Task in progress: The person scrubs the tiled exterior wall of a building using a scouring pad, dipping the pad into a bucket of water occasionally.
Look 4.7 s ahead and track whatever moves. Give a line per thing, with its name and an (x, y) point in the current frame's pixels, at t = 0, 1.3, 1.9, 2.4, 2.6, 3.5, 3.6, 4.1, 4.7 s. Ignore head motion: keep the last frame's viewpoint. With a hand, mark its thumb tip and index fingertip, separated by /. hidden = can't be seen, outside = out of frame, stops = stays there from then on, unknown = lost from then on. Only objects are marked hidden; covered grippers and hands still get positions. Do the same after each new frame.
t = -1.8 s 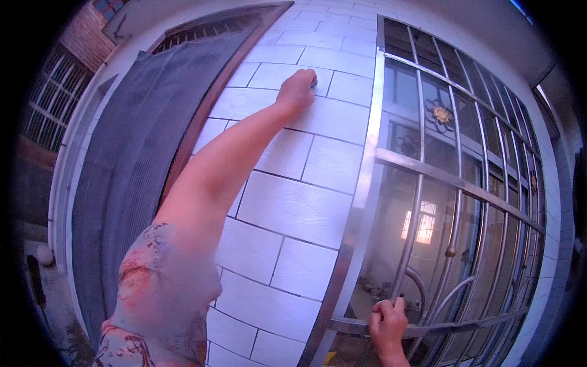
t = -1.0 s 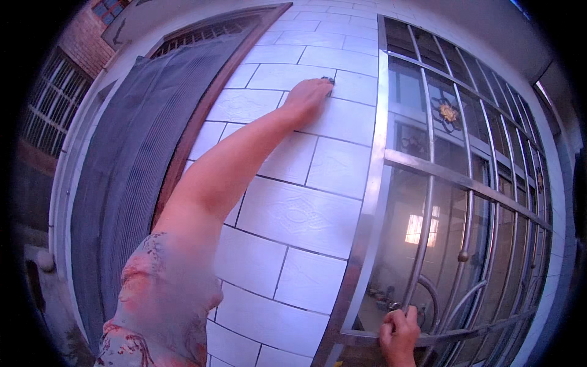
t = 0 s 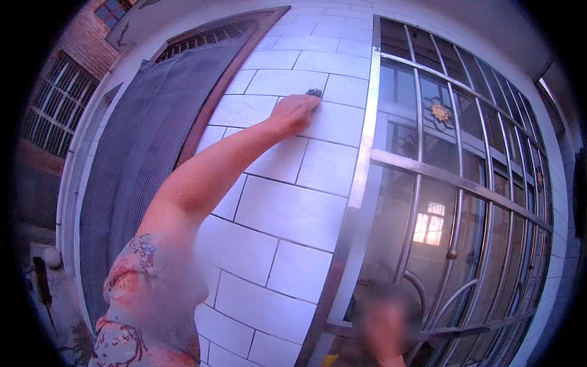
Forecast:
steel wool scouring pad: (314, 94) (318, 76) (317, 73) (311, 91) (317, 86) (325, 69) (322, 79) (324, 73) (327, 77)
left hand: (310, 105)/(320, 97) (315, 89)/(321, 83) (316, 88)/(320, 83) (306, 105)/(313, 99) (313, 97)/(321, 90) (319, 81)/(326, 76) (316, 94)/(323, 88) (322, 91)/(323, 89) (325, 92)/(329, 91)

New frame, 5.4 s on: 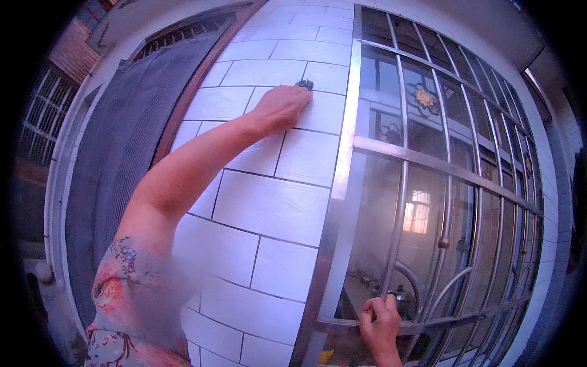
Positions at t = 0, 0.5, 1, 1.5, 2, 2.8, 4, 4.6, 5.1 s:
steel wool scouring pad: (305, 86) (315, 76) (319, 62) (303, 59) (286, 62) (284, 67) (297, 74) (273, 133) (245, 217)
left hand: (302, 97)/(306, 94) (308, 88)/(317, 83) (316, 74)/(324, 69) (298, 73)/(304, 69) (283, 78)/(300, 71) (285, 83)/(302, 77) (292, 83)/(305, 73) (293, 90)/(302, 79) (239, 244)/(258, 228)
right hand: (371, 313)/(370, 309) (370, 313)/(369, 309) (370, 313)/(369, 308) (367, 315)/(367, 308) (368, 315)/(368, 309) (366, 315)/(367, 309) (370, 316)/(370, 310) (386, 315)/(384, 311) (380, 308)/(379, 303)

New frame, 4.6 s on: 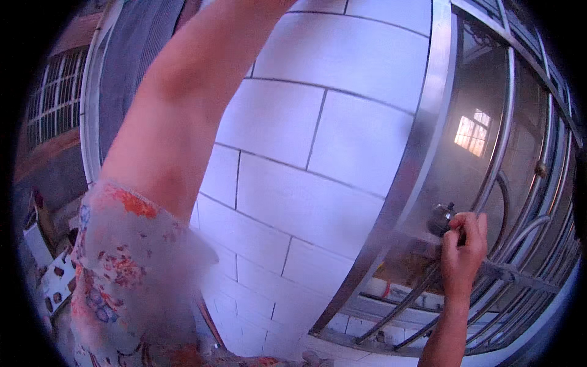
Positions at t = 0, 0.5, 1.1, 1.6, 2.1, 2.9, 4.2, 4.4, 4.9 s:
steel wool scouring pad: outside (312, 76) (257, 287) (208, 331) outside (186, 362) hidden hidden hidden
left hand: outside (303, 112)/(329, 90) (251, 300)/(256, 283) (200, 329)/(210, 321) (188, 363)/(189, 357) (181, 356)/(180, 350) (194, 331)/(199, 335) (197, 329)/(202, 334) (242, 355)/(244, 359)
right hand: (458, 231)/(459, 225) (453, 220)/(454, 213) (460, 201)/(461, 191) unknown

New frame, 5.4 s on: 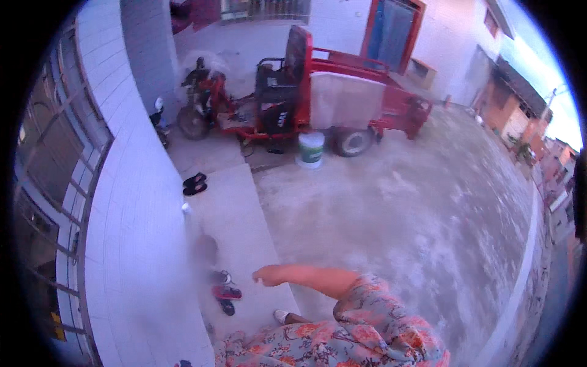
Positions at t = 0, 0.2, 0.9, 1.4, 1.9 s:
steel wool scouring pad: hidden (188, 323) (276, 252) (271, 200) (221, 147)
left hand: (172, 353)/(183, 350) (179, 324)/(184, 315) (194, 266)/(196, 257) (135, 253)/(130, 243) (101, 167)/(95, 156)
right hand: (266, 283)/(256, 283) (242, 294)/(233, 289) (275, 253)/(272, 239) (269, 197)/(267, 193) (218, 147)/(219, 142)

